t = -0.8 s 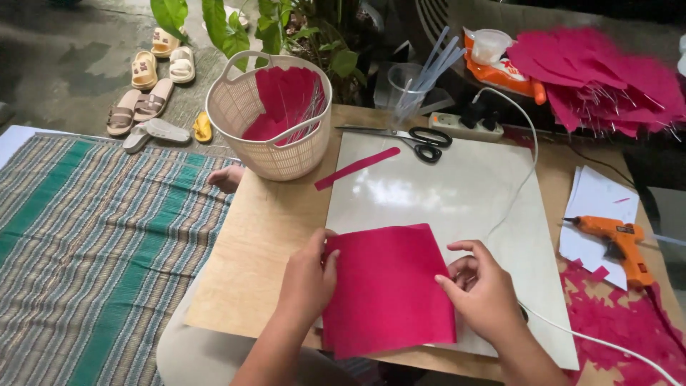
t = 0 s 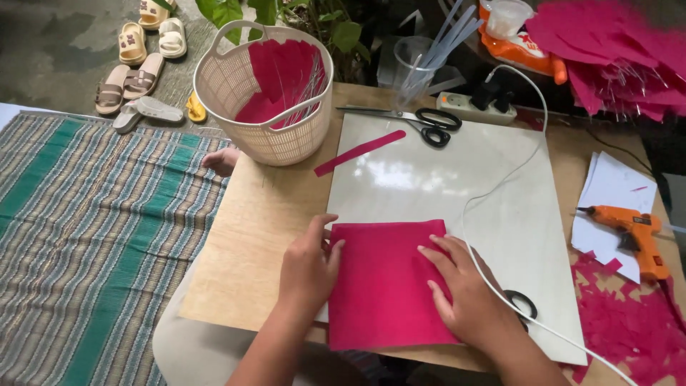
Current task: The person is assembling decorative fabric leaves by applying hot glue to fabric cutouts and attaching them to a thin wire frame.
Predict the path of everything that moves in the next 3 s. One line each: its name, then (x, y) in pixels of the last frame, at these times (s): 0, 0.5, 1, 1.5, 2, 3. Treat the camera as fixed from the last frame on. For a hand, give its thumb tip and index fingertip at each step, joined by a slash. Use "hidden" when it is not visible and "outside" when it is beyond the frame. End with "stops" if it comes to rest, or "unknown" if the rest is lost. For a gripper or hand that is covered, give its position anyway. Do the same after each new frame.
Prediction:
small black-handled scissors: (512, 303) (512, 303) (490, 289) (509, 274) stops
left hand: (338, 247)/(333, 220) (337, 249)/(329, 232) (354, 259)/(349, 234) (355, 257)/(352, 233) (349, 258)/(343, 236) (341, 260)/(332, 223)
right hand: (433, 286)/(423, 249) (430, 284)/(425, 247) (484, 302)/(475, 258) (450, 275)/(453, 232) (417, 297)/(431, 244) (414, 311)/(432, 248)

